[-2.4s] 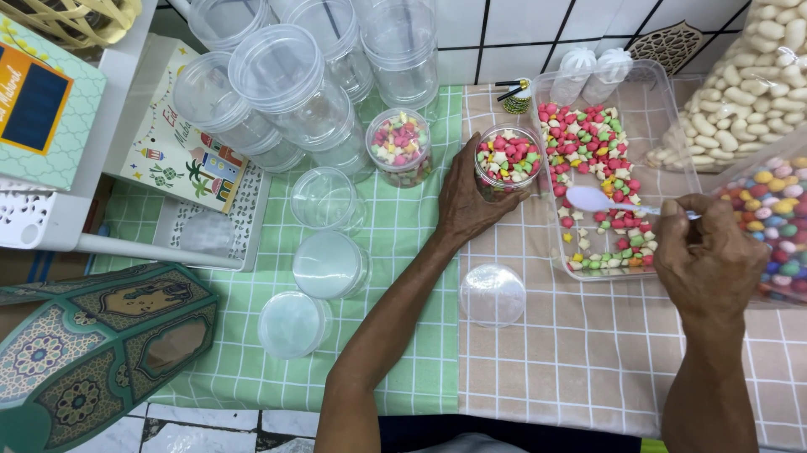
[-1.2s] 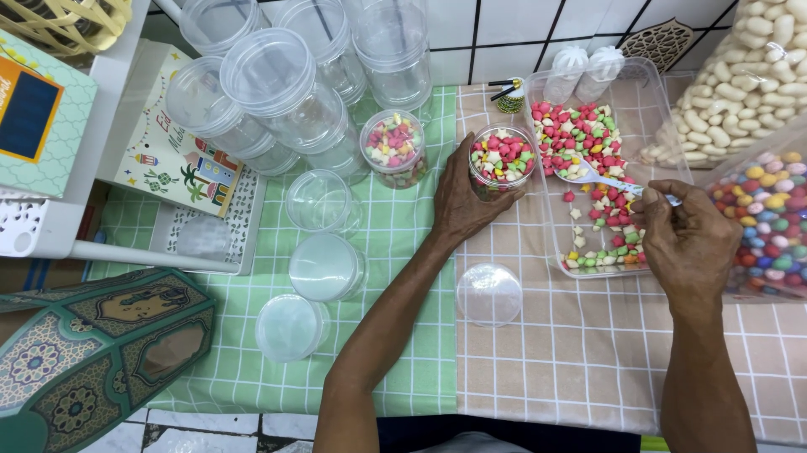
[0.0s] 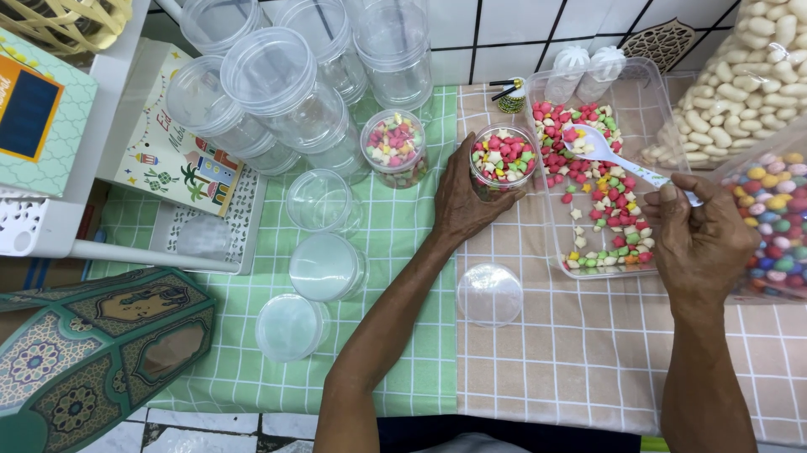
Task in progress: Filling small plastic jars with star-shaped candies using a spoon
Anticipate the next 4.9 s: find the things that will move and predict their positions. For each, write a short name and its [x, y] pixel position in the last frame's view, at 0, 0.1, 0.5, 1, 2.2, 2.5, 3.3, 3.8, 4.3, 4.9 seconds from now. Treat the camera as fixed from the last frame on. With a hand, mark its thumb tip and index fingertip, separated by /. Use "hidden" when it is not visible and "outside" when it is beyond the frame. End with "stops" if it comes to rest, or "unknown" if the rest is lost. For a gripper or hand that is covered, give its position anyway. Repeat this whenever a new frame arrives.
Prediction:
white plastic spoon: [624, 164] [615, 162] [564, 176] [549, 177] [606, 186] [599, 182] [580, 173] [611, 191] [601, 197] [599, 181]
right hand: [671, 183]/[678, 177] [664, 189]/[670, 182] [592, 214]/[613, 197] [589, 222]/[582, 211] [636, 193]/[637, 189] [625, 198]/[631, 188] [603, 211]/[619, 190] [662, 196]/[668, 199] [643, 194]/[636, 196] [630, 194]/[633, 183]

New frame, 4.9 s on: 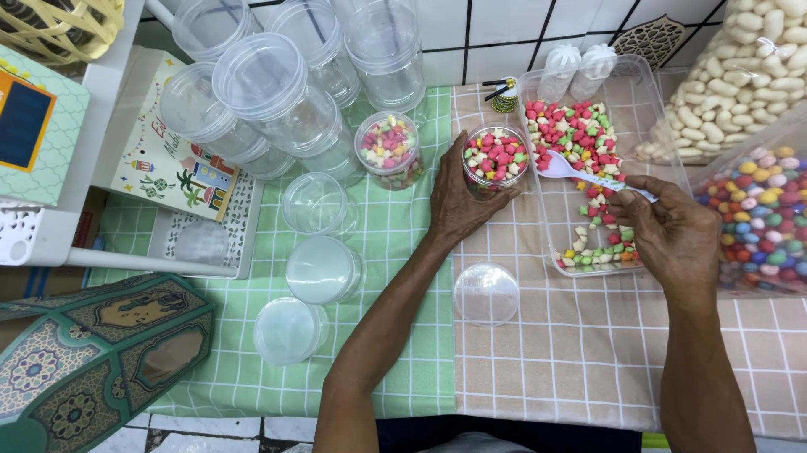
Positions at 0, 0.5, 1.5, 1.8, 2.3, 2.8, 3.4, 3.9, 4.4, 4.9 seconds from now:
white plastic spoon: [593, 179] [603, 169] [548, 162] [538, 173] [537, 174] [538, 180] [522, 192] [533, 177] [525, 183] [573, 166]
right hand: [623, 191]/[626, 180] [642, 184]/[645, 174] [585, 200]/[577, 187] [577, 204]/[565, 199] [576, 205]/[565, 200] [582, 211]/[573, 211] [570, 220]/[555, 218] [580, 209]/[568, 208] [566, 214]/[558, 208] [612, 204]/[609, 200]

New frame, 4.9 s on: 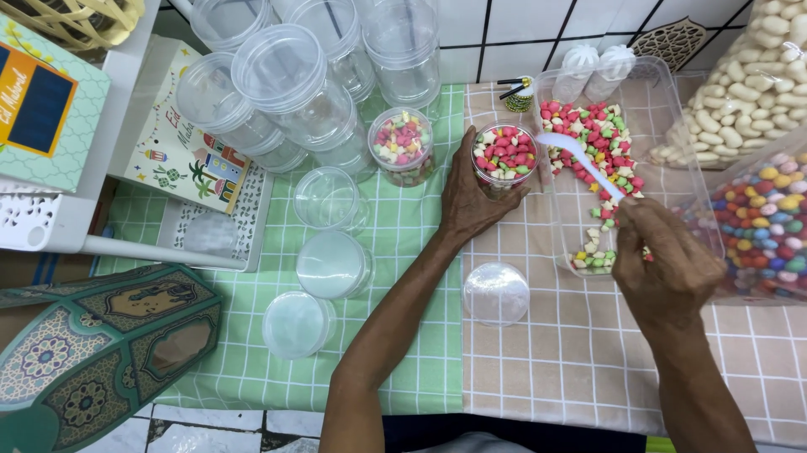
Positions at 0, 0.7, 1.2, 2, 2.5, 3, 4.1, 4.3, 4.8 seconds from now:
white plastic spoon: [590, 167] [687, 253] [676, 245] stops
clear round plastic lid: [496, 293] [496, 293] [496, 293] [494, 292] [499, 154] [497, 148] stops
right hand: [629, 206]/[626, 202] [741, 287]/[736, 284] [707, 281]/[721, 269] [491, 327]/[484, 267] [479, 202]/[493, 133] [489, 186]/[488, 125] [486, 174]/[508, 133] [487, 179]/[495, 131] [486, 178]/[500, 128]

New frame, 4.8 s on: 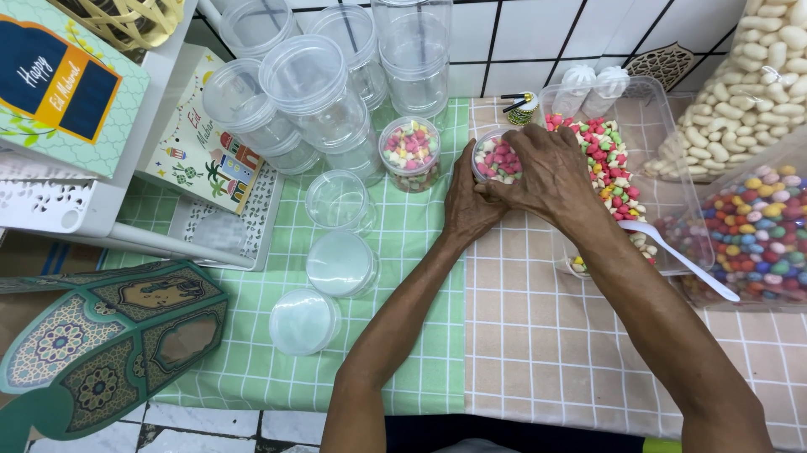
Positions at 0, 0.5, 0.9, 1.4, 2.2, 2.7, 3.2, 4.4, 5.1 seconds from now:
small clear jar of star candies: [501, 165] [499, 166] [500, 164] [498, 163] [499, 167] [498, 168] [502, 166] [484, 139] [483, 117]
clear round plastic lid: [503, 156] [501, 157] [501, 156] [500, 155] [500, 160] [499, 159] [502, 158] [486, 126] [485, 102]
left hand: [521, 197]/[471, 138] [518, 196]/[470, 140] [517, 197]/[467, 138] [500, 180]/[467, 132] [515, 202]/[468, 138] [513, 202]/[465, 136] [518, 198]/[469, 136] [490, 183]/[452, 139] [491, 185]/[489, 169]
right hand: [491, 186]/[504, 139] [492, 186]/[496, 138] [488, 184]/[501, 136] [484, 185]/[502, 139] [489, 192]/[492, 126] [493, 196]/[491, 137] [490, 205]/[502, 139] [490, 157]/[502, 135] [489, 136]/[499, 128]

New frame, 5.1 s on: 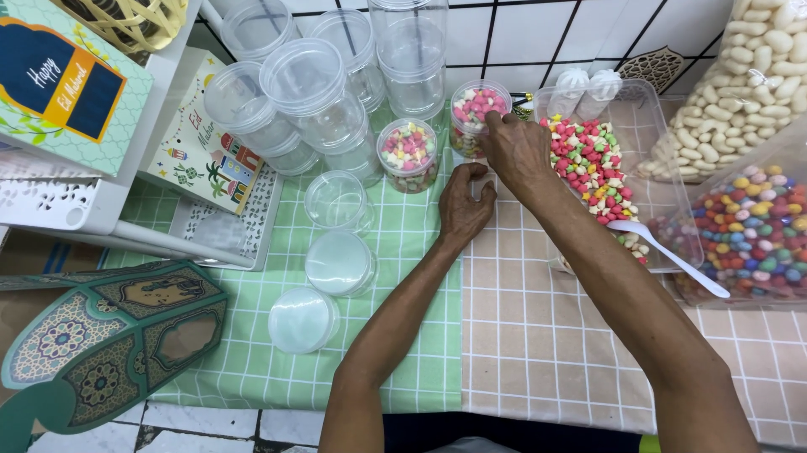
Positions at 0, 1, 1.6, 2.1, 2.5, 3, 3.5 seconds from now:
right hand: [485, 138]/[495, 130] [492, 148]/[479, 120] [497, 156]/[476, 110] [492, 151]/[476, 110] [485, 150]/[470, 119] [408, 204]/[390, 174] [335, 222]/[336, 193]

